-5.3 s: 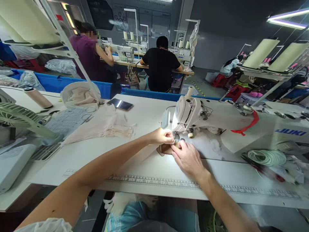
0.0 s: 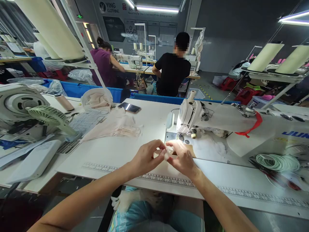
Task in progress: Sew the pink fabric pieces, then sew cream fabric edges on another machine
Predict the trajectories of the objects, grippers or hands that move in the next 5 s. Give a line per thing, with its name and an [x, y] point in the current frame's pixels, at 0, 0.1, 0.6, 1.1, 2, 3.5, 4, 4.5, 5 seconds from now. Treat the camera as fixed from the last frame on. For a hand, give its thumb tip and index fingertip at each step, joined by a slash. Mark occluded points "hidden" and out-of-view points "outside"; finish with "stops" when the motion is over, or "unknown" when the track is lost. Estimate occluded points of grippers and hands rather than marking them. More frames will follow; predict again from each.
pale pink fabric piece: [161, 152] [162, 152] [139, 165] [137, 165] [134, 139] stops
pale pink fabric piece: hidden hidden hidden hidden [129, 129] [157, 156] [157, 156] [155, 155] [151, 147]
sheer white fabric piece: [169, 152] [171, 150] [172, 153] [162, 157] [172, 152] [181, 147] [180, 146] [179, 146] [177, 147]
left hand: [165, 151]/[164, 152] [164, 147]/[162, 150] [152, 144]/[149, 149] [145, 145]/[145, 149] [127, 113]/[129, 114] [173, 145]/[172, 145] [173, 146]/[172, 146] [173, 143]/[173, 144] [171, 153]/[172, 154]
right hand: [165, 152]/[166, 147] [168, 151]/[167, 149] [172, 154]/[171, 148] [168, 161]/[169, 168] [186, 150]/[181, 152] [182, 150]/[180, 153] [182, 150]/[178, 149] [179, 153]/[176, 150] [181, 150]/[178, 148]

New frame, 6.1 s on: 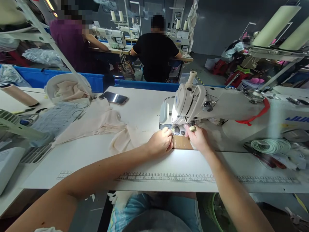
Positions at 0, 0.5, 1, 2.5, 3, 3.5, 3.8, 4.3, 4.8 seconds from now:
pale pink fabric piece: [121, 140] [121, 140] [121, 140] [120, 199] hidden hidden hidden hidden hidden
pale pink fabric piece: [141, 138] [141, 136] [157, 144] [144, 191] hidden hidden hidden hidden hidden
sheer white fabric piece: [183, 133] [184, 133] [170, 138] [159, 191] hidden hidden hidden hidden hidden
sheer white fabric piece: hidden hidden hidden hidden hidden [204, 137] [205, 138] [195, 136] [197, 138]
left hand: [172, 139]/[168, 142] [171, 138]/[167, 141] [164, 126]/[165, 127] [120, 193]/[116, 196] [154, 225]/[162, 230] [201, 130]/[198, 129] [202, 131]/[202, 134] [156, 131]/[154, 135] [128, 124]/[128, 123]
right hand: [186, 127]/[187, 135] [185, 127]/[189, 140] [175, 140]/[172, 140] [158, 184]/[158, 183] [214, 154]/[207, 154] [209, 134]/[208, 137] [210, 136]/[209, 137] [208, 127]/[205, 124] [202, 131]/[200, 124]

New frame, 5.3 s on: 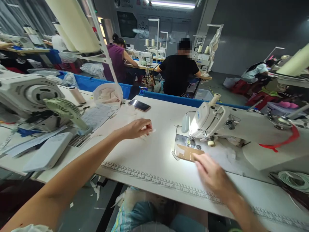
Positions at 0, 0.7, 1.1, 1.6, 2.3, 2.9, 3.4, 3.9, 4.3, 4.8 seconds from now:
pale pink fabric piece: [141, 135] [171, 148] [171, 147] [171, 148] hidden hidden hidden hidden [176, 149] [144, 169]
sheer white fabric piece: [198, 157] [213, 157] [215, 156] [216, 156] [218, 157] [220, 156] [224, 152] [224, 152] [183, 145] [182, 152]
left hand: [153, 129]/[149, 131] [184, 146]/[183, 147] [184, 146]/[182, 147] [184, 145]/[182, 147] [185, 153]/[183, 152] [186, 150]/[183, 151] [186, 149]/[183, 150] unknown
right hand: [198, 161]/[192, 155] [188, 156]/[185, 151] [191, 157]/[188, 153] [190, 156]/[187, 149] [193, 152]/[189, 147] [198, 149]/[194, 148] [201, 142]/[198, 149] [204, 144]/[201, 150] [185, 151]/[185, 152] [185, 152]/[183, 153]

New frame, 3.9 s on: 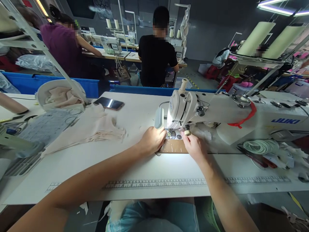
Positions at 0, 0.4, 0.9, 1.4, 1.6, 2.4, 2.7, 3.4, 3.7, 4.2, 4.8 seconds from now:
pale pink fabric piece: hidden [150, 148] [114, 181] [114, 149] stops
pale pink fabric piece: hidden hidden hidden [116, 135] [116, 136] [108, 142] [124, 159] [141, 157] [142, 156] [143, 156] [137, 146]
sheer white fabric piece: [201, 137] [163, 138] [162, 146] [162, 149] [163, 148] [163, 149] [162, 148] [170, 142] stops
right hand: [183, 133]/[181, 139] [166, 144]/[167, 145] [165, 146]/[164, 147] [170, 143]/[168, 143] [176, 142]/[174, 142] [183, 147]/[175, 146] [177, 153]/[168, 149] [176, 150]/[168, 145] [177, 148]/[170, 145] [174, 147]/[167, 142] [176, 145]/[169, 141]

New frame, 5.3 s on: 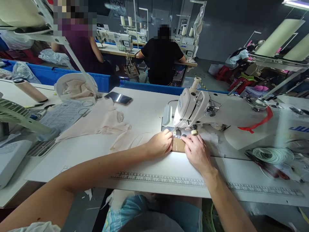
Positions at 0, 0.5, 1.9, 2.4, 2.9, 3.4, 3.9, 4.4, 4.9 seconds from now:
pale pink fabric piece: [123, 142] [123, 142] [76, 219] hidden hidden hidden hidden hidden hidden
pale pink fabric piece: [141, 140] [141, 140] outside [144, 194] hidden hidden hidden hidden hidden
sheer white fabric piece: [182, 137] [185, 136] [121, 228] [157, 199] hidden hidden hidden hidden hidden
sheer white fabric piece: hidden hidden hidden hidden hidden [207, 142] [206, 144] [194, 141] [180, 144]
left hand: [172, 143]/[170, 143] [172, 143]/[170, 143] [83, 200]/[77, 205] unknown
right hand: [188, 142]/[179, 137] [187, 130]/[187, 140] outside [156, 190]/[158, 194] [210, 166]/[205, 164] [210, 144]/[209, 145] [211, 146]/[209, 143] [219, 148]/[213, 144] [200, 151]/[193, 151]

